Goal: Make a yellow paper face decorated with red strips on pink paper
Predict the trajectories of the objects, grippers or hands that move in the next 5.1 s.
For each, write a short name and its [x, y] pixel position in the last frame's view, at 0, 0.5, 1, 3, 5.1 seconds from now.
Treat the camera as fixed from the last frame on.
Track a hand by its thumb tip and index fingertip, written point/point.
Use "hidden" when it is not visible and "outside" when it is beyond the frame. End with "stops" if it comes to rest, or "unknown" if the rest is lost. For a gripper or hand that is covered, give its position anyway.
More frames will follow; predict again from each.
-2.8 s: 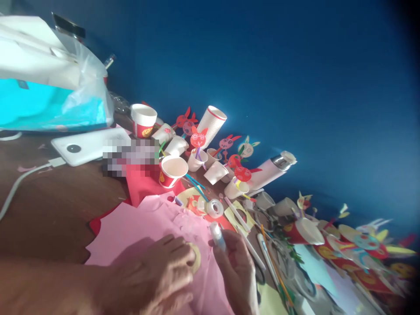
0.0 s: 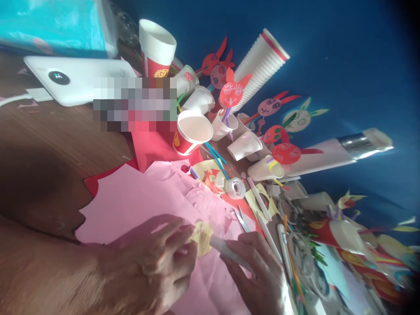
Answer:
white glue stick: [231, 253] [229, 254] [252, 251] [240, 237] [256, 206]
right hand: [227, 252]/[225, 246] [228, 256]/[221, 248] [245, 248]/[248, 243] [241, 249]/[233, 231] unknown

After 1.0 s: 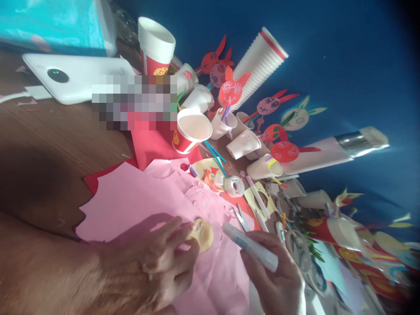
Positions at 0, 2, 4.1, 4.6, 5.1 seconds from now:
white glue stick: [250, 247] [239, 233] [253, 202] [242, 201] [247, 201]
left hand: outside/[191, 272] [209, 236]/[217, 212] [274, 211]/[260, 207] [258, 206]/[248, 200] [265, 204]/[250, 199]
right hand: [244, 245]/[247, 239] [239, 245]/[231, 228] unknown

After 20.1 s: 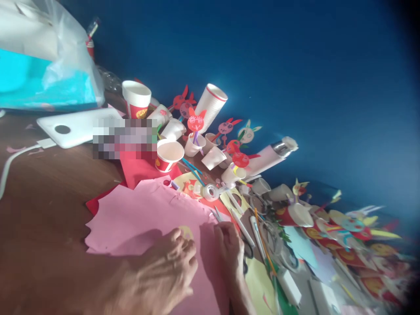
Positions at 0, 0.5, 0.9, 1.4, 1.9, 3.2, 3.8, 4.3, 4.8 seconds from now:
right hand: [219, 226]/[217, 228] [207, 218]/[203, 227] [213, 217]/[206, 224] [216, 219]/[210, 221] [223, 214]/[218, 215] [240, 212]/[236, 218] [270, 212]/[262, 217] [276, 225]/[270, 224] [241, 225]/[238, 227]

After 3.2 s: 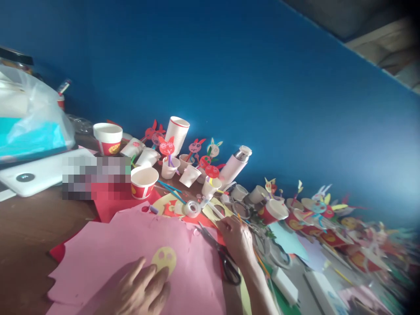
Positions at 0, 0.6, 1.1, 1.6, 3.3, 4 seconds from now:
right hand: [221, 222]/[220, 229] [244, 213]/[240, 221] [250, 224]/[247, 225] [225, 235]/[224, 239] [246, 223]/[243, 222] [227, 231]/[228, 235]

